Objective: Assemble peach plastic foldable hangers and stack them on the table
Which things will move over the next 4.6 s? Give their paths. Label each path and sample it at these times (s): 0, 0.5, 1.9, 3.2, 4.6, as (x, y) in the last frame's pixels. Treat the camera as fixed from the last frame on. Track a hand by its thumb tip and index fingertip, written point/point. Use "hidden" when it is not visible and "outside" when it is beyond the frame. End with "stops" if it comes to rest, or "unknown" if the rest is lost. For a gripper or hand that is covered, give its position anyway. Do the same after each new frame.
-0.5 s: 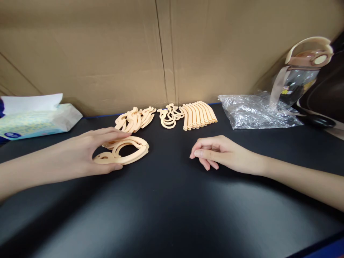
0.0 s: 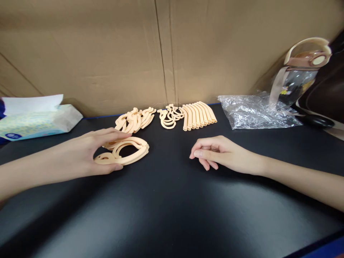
left hand: (121, 162)/(128, 136) (119, 160)/(129, 136) (119, 157)/(132, 133) (100, 161)/(107, 132) (99, 160)/(109, 132)

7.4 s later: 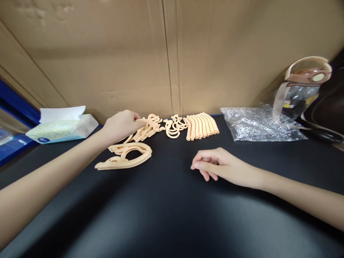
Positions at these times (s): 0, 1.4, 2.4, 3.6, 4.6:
notched peach hanger end piece: (146, 123) (173, 166) (179, 169) (172, 169) (172, 165)
notched peach hanger end piece: (144, 121) (171, 164) (172, 160) (175, 157) (175, 157)
left hand: (145, 123)/(139, 129) (169, 160)/(168, 165) (171, 172)/(171, 176) (173, 171)/(180, 162) (165, 169)/(178, 160)
right hand: (191, 166)/(194, 174) (191, 172)/(195, 169) (194, 163)/(196, 166) (191, 161)/(185, 159) (193, 162)/(183, 158)

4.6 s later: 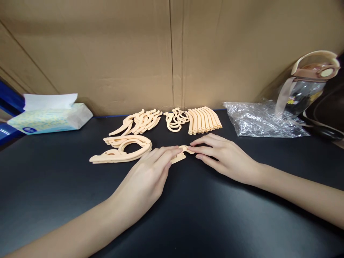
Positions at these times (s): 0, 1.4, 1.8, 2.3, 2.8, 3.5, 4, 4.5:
curved peach hanger arm: hidden (215, 115) (215, 115) (217, 110) (219, 104) (207, 164) (199, 173) (199, 173)
curved peach hanger arm: hidden (212, 116) (212, 116) (214, 111) (216, 105) (205, 159) (197, 168) (197, 169)
left hand: (168, 162)/(182, 152) (185, 197)/(196, 198) (182, 196)/(194, 198) (183, 193)/(196, 196) (183, 192)/(196, 196) (177, 174)/(185, 167) (181, 178)/(187, 175) (181, 177)/(187, 174)
right hand: (199, 155)/(187, 151) (224, 106)/(218, 108) (209, 111)/(212, 106) unknown

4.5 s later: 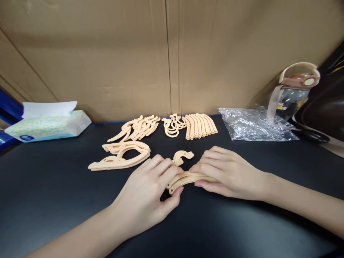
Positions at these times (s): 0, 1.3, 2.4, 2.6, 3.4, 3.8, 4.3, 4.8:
curved peach hanger arm: (196, 178) (193, 183) (191, 183) (191, 185) (198, 178) (199, 179) (201, 179) (199, 180)
peach hanger hook: hidden hidden (177, 114) (186, 139) (203, 178) (208, 171) (208, 165) (204, 163)
left hand: (179, 183)/(185, 179) (177, 187)/(180, 182) (174, 181)/(177, 173) (173, 180)/(176, 174) (178, 172)/(186, 164) (179, 174)/(188, 166) (182, 182)/(184, 185) (183, 186)/(186, 190)
right hand: (196, 182)/(193, 175) (184, 121)/(184, 123) (181, 117)/(180, 120) (191, 139)/(192, 144) (210, 176)/(213, 180) (212, 166)/(211, 170) (213, 166)/(206, 167) (204, 180)/(191, 173)

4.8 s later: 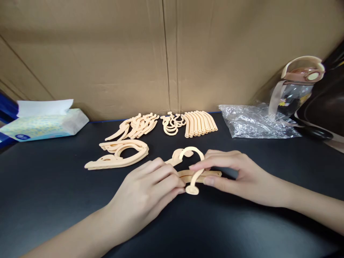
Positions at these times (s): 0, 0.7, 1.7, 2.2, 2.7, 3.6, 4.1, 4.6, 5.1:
curved peach hanger arm: (197, 180) (202, 189) (163, 224) (159, 185) (153, 173) (160, 174) (162, 176) stops
curved peach hanger arm: (194, 172) (194, 172) (194, 172) (194, 171) (177, 181) (177, 189) stops
peach hanger hook: (202, 162) (205, 153) (204, 154) (204, 153) (205, 152) (204, 153) (201, 154) stops
left hand: (181, 185)/(184, 190) (183, 188)/(177, 190) (187, 204)/(185, 196) (175, 189)/(191, 183) (174, 177)/(183, 170) (177, 178)/(185, 175) (177, 180)/(186, 178) (179, 183)/(188, 178) (179, 184)/(189, 180)
right hand: (202, 179)/(189, 172) (202, 157)/(197, 157) (202, 159)/(198, 161) (200, 158)/(198, 158) (199, 164)/(200, 162) (200, 164)/(196, 161) (197, 165)/(197, 164) (198, 168)/(194, 163) (196, 172)/(194, 168)

